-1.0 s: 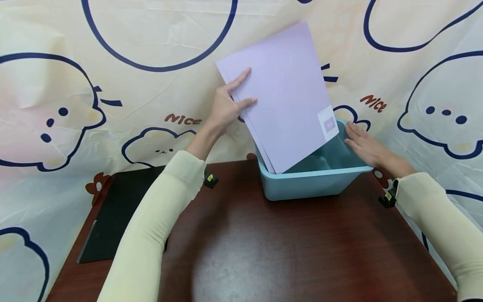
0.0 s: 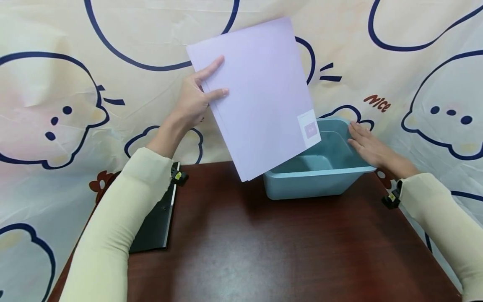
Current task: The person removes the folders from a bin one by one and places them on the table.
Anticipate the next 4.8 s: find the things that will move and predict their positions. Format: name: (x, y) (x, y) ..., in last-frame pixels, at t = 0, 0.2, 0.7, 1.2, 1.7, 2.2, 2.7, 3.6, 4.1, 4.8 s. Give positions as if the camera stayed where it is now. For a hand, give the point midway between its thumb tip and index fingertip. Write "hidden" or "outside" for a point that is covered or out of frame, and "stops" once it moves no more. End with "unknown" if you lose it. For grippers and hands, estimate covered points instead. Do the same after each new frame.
light purple folder: (257, 98) (248, 101) (225, 112) (202, 120) (187, 135) (188, 156) (195, 172) (208, 192) (212, 197) (217, 201)
left hand: (221, 74) (213, 76) (192, 85) (161, 90) (149, 104) (153, 122) (166, 138) (184, 163) (189, 171) (190, 174)

